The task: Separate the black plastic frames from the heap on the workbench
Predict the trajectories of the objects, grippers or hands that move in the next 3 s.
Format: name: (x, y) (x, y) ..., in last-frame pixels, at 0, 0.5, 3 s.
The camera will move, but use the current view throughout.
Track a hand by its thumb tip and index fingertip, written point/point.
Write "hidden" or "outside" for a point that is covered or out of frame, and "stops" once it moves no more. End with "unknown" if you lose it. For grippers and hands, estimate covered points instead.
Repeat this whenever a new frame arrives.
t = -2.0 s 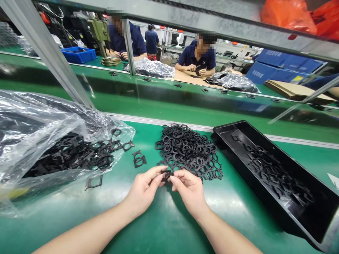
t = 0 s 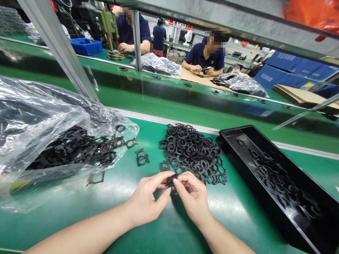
left hand: (168, 189)/(176, 175) (167, 181)/(175, 177) unknown
right hand: (176, 181)/(176, 187) (178, 183)/(176, 186) (177, 188)/(175, 187)

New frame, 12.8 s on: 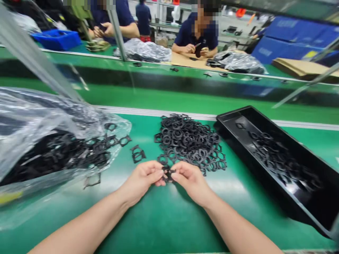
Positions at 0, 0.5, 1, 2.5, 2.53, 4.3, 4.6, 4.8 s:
left hand: (167, 171)/(164, 173) (166, 172)/(163, 175) (165, 178)/(168, 179) (166, 171)/(166, 169) (166, 171)/(166, 169) unknown
right hand: (170, 173)/(170, 175) (172, 173)/(171, 174) (171, 173)/(170, 173) (171, 174)/(170, 172) (171, 174)/(169, 172) (169, 191)/(170, 178) (165, 191)/(170, 180) (166, 187)/(173, 181)

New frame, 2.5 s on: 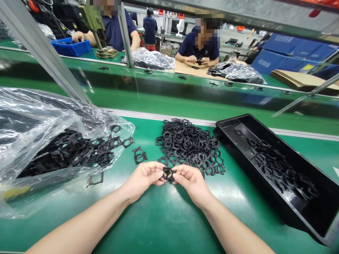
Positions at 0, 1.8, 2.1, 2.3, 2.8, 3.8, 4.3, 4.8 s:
black plastic frame: (168, 174) (171, 179) (169, 181) (172, 178) (168, 180) (169, 182) (169, 181) (167, 180)
right hand: (172, 175)/(170, 173) (170, 191)/(171, 180) (166, 190)/(171, 182) (167, 187)/(173, 182) (172, 180)/(171, 182) (162, 188)/(171, 175) (169, 181)/(168, 181) (177, 179)/(171, 178)

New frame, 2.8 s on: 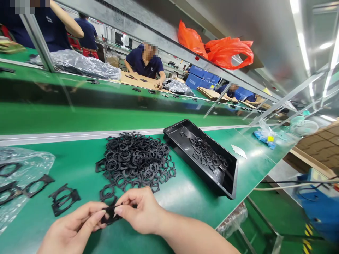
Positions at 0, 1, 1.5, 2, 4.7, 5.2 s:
right hand: (116, 210)/(115, 214) (101, 230)/(116, 204) (112, 214)/(112, 213) (121, 206)/(113, 209) (109, 215)/(113, 208) (113, 209)/(116, 209)

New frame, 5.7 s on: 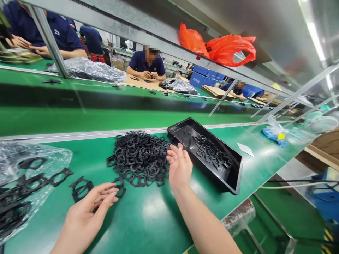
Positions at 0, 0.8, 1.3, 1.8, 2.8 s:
black plastic frame: (82, 190) (81, 188) (100, 190) (119, 193) (114, 193)
left hand: (112, 196)/(112, 187) (88, 194)/(88, 179) unknown
right hand: (173, 151)/(172, 148) (120, 192)/(115, 185) (119, 194)/(121, 190) (128, 191)/(124, 190) (124, 194)/(122, 197)

